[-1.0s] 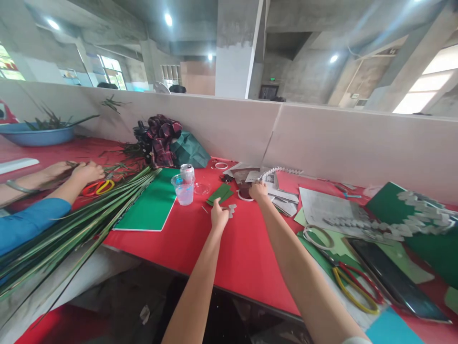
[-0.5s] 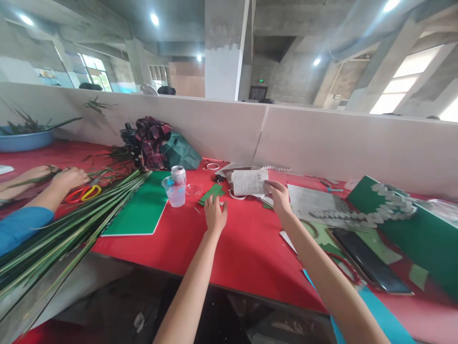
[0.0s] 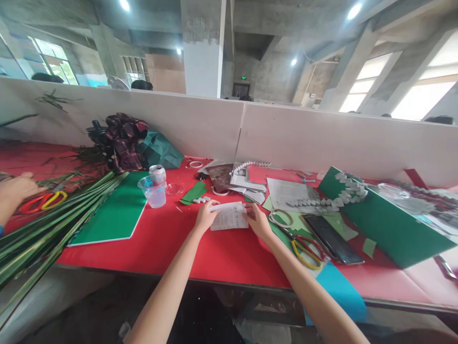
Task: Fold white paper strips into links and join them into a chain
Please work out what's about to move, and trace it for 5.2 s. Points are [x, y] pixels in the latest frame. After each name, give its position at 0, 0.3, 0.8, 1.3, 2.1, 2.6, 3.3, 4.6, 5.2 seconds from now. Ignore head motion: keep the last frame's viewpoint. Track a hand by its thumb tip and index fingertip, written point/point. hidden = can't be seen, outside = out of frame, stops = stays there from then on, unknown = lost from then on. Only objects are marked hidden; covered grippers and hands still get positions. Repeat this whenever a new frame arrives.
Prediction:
white printed paper strip: [229, 215] [227, 216] [227, 216] [227, 216] [227, 216] [233, 210] [230, 207] [231, 207] [235, 204]
left hand: [219, 211]/[221, 205] [218, 211]/[221, 207] [219, 211]/[221, 209] [219, 211]/[221, 209] [219, 211]/[221, 209] [222, 208]/[222, 199] [218, 205]/[214, 198] [213, 205]/[216, 195] [206, 205]/[211, 198]
right hand: [244, 215]/[244, 209] [310, 215]/[319, 214] unknown

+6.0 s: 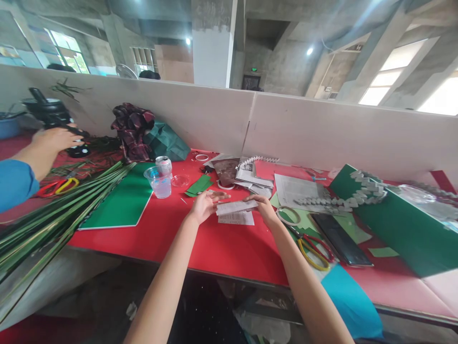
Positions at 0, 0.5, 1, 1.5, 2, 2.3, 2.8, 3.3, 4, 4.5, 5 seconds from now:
white printed paper strip: [236, 206] [232, 215] [231, 217] [230, 217] [230, 217] [230, 216] [233, 209] [233, 209] [234, 210] [227, 230] [228, 229]
left hand: [216, 193]/[225, 196] [233, 216]/[237, 205] [233, 214]/[239, 206] [233, 217]/[239, 207] [233, 217]/[239, 208] [233, 214]/[238, 207] [233, 207]/[233, 203] [233, 208]/[235, 206] [233, 211]/[236, 206] [236, 216]/[238, 218] [237, 215]/[236, 218]
right hand: [252, 205]/[245, 202] [246, 201]/[240, 195] [244, 205]/[242, 199] [245, 205]/[242, 201] [244, 207]/[241, 201] [244, 206]/[243, 201] [246, 202]/[247, 198] [246, 202]/[247, 198] [246, 202]/[247, 198] [238, 214]/[238, 209] [237, 212]/[236, 212]

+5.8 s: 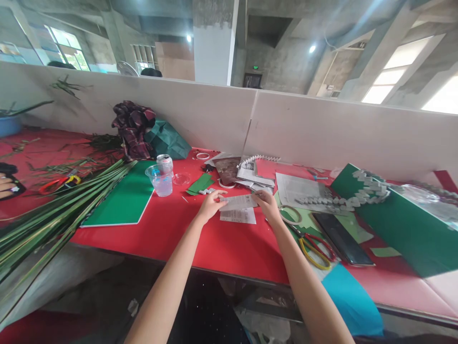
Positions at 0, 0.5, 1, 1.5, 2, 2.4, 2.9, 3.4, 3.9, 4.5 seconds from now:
white printed paper strip: [238, 203] [236, 206] [234, 213] [234, 213] [236, 204] [235, 202] [235, 216] [234, 221] [236, 218] [238, 212]
right hand: [253, 195]/[253, 196] [247, 200]/[248, 199] [241, 208]/[242, 209] [241, 209]/[242, 209] [246, 202]/[246, 202] [242, 206]/[244, 205] [236, 206]/[233, 208] [237, 205]/[239, 208] stops

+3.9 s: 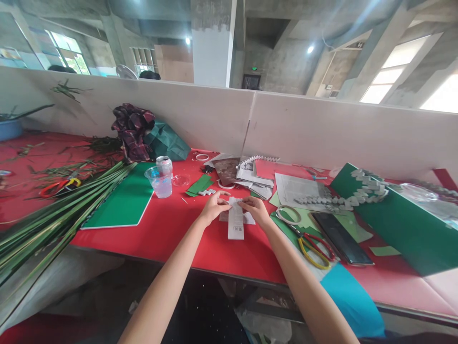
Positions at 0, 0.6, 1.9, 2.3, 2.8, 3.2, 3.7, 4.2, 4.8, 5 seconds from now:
white printed paper strip: [235, 219] [237, 213] [239, 210] [236, 206] [235, 203] [235, 203] [230, 213] [226, 219] stops
left hand: [233, 206]/[231, 196] [231, 203]/[228, 193] [231, 207]/[232, 205] [230, 203]/[230, 198] [227, 199]/[226, 198] [223, 201]/[224, 196] [228, 200]/[236, 209] [235, 213]/[239, 219] [235, 213]/[236, 215] [234, 210]/[235, 215]
right hand: [239, 202]/[242, 204] [239, 203]/[240, 207] [240, 206]/[241, 208] [244, 206]/[244, 207] [249, 203]/[247, 202] [251, 204]/[247, 202] [248, 207]/[242, 205] [243, 208]/[238, 206] [257, 199]/[253, 194] [258, 198]/[255, 194]

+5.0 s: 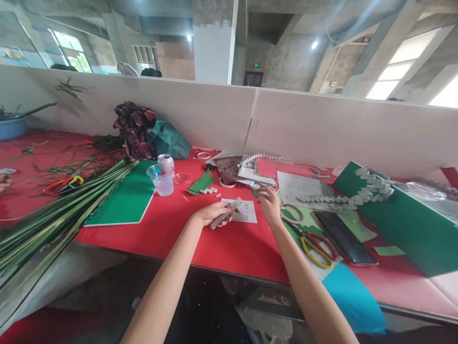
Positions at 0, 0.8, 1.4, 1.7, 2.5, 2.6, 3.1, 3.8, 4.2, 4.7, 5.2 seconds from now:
white printed paper strip: [226, 214] [226, 214] [228, 211] [227, 211] [230, 209] [230, 209] [231, 209] [231, 209] [231, 210] [231, 210] [235, 204]
left hand: [236, 209]/[237, 213] [237, 210]/[235, 213] [236, 205]/[237, 210] [236, 205]/[237, 210] [235, 207]/[232, 213] [235, 208]/[232, 214] [235, 205]/[234, 212] [235, 208]/[234, 216] [237, 209]/[235, 217] [237, 210]/[235, 216] [234, 205]/[239, 204]
right hand: [260, 196]/[256, 192] [238, 202]/[240, 208] [238, 201]/[239, 206] [238, 201]/[238, 205] [242, 198]/[243, 203] [242, 198]/[243, 202] [242, 198]/[243, 202] [242, 198]/[243, 203] [242, 199]/[243, 203] [243, 198]/[244, 203] [248, 195]/[249, 200]

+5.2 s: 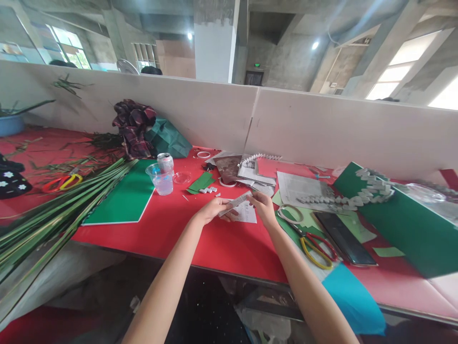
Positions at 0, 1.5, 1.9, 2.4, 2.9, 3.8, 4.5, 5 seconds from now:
white printed paper strip: [235, 204] [237, 236] [239, 236] [232, 235] [235, 235] [236, 234] [233, 235] [230, 235]
left hand: [234, 205]/[239, 204] [221, 231]/[224, 234] [224, 238]/[230, 240] [221, 249]/[231, 236] [224, 254]/[230, 235] [223, 254]/[228, 235] [223, 237]/[224, 240] [229, 233]/[228, 232]
right hand: [249, 195]/[249, 200] [264, 254]/[261, 255] [253, 261]/[242, 244] [239, 252]/[235, 231] [245, 249]/[242, 229] [251, 244]/[249, 227] [245, 237]/[241, 231] [238, 232]/[232, 231]

